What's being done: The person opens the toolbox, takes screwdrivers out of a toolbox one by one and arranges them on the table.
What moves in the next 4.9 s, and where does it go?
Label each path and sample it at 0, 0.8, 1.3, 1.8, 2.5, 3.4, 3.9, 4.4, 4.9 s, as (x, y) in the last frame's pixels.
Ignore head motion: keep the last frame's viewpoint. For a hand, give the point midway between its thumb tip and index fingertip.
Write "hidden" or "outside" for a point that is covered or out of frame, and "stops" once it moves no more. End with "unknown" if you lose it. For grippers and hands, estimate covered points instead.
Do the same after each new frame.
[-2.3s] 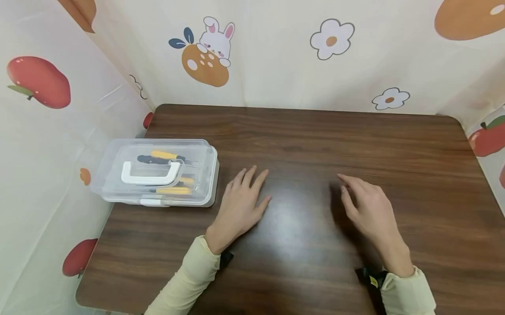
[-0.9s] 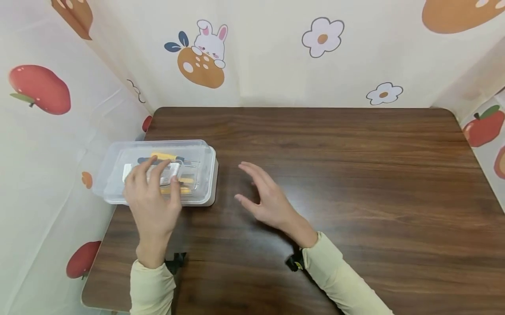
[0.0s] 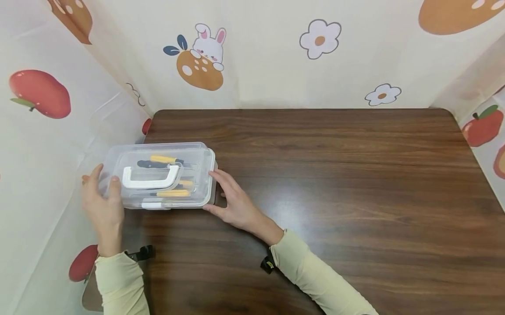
clear-lidded white plastic toolbox: (158, 176) (171, 172) (196, 165) (222, 160) (258, 156) (275, 155) (275, 155) (275, 157) (274, 164)
left hand: (104, 172) (119, 166) (147, 159) (177, 156) (218, 161) (221, 140) (244, 131) (242, 137) (239, 153)
right hand: (205, 190) (216, 185) (242, 178) (272, 172) (312, 154) (325, 148) (325, 148) (325, 142) (318, 135)

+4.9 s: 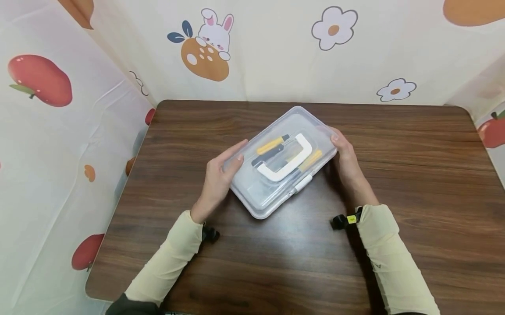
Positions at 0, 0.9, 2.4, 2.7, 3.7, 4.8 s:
clear-lidded white plastic toolbox: (280, 161) (285, 177) stops
left hand: (245, 148) (257, 190) (261, 193) (261, 193) unknown
right hand: (327, 131) (310, 127) (318, 177) (319, 178) (321, 185) (331, 189)

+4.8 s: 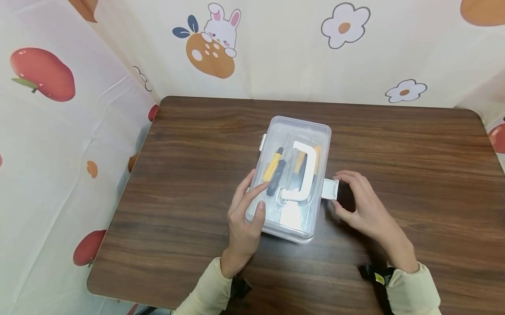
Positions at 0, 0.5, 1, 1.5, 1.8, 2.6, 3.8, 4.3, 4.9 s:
clear-lidded white plastic toolbox: (290, 179) (290, 179) (290, 179) (290, 179) (290, 179) (283, 175) (281, 173) (274, 172) (261, 171)
right hand: (337, 192) (325, 193) (323, 193) (323, 194) (324, 192) (316, 182) (307, 165) (322, 171) (321, 174)

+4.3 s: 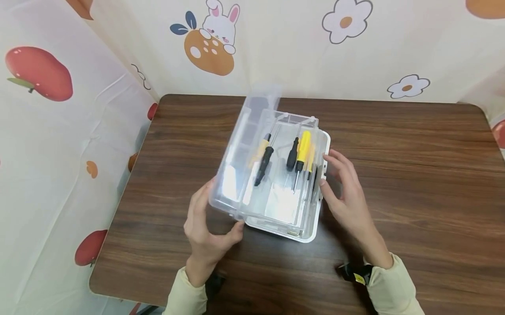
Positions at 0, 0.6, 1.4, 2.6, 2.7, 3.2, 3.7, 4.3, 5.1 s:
clear-lidded white plastic toolbox: (275, 171) (261, 170) (258, 173) (258, 173) (258, 173) (258, 173) (256, 172) stops
left hand: (224, 203) (188, 192) (183, 197) (173, 176) (175, 175) (177, 177) stops
right hand: (324, 169) (323, 172) (323, 172) (322, 171) (322, 171) (323, 171) (322, 171) (308, 161) (261, 154)

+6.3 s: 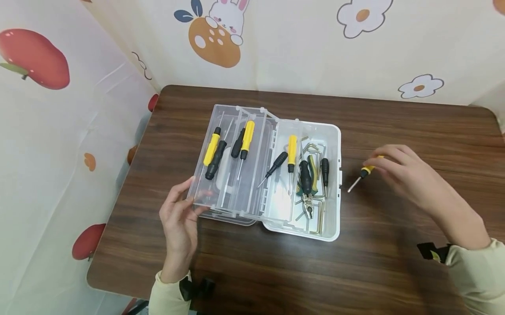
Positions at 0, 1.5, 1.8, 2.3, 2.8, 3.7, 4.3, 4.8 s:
yellow-handled screwdriver: (367, 171) (364, 183) stops
black-handled screwdriver: (275, 167) (275, 167) (275, 167) (275, 167) (269, 174) (314, 158) (363, 162) (353, 168)
right hand: (373, 169) (365, 170) (344, 161) (294, 158) (273, 171) (312, 168) (364, 163) (356, 167)

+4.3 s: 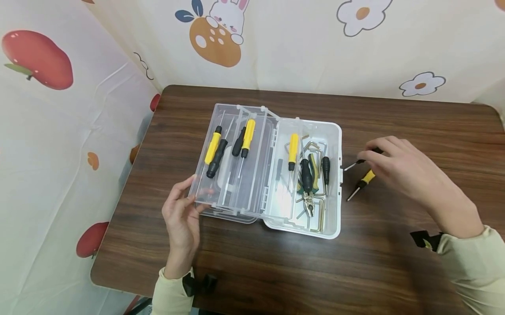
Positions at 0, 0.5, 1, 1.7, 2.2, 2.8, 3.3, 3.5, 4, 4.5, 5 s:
black-handled screwdriver: (363, 159) (353, 165) stops
yellow-handled screwdriver: (293, 157) (293, 157) (293, 157) (293, 157) (293, 157) (288, 162) (295, 149) (316, 141) (369, 135) (372, 147) (372, 145)
right hand: (364, 161) (356, 166) (353, 166) (335, 150) (297, 149) (292, 158) (306, 148) (327, 141) (380, 134) (384, 146) (380, 143)

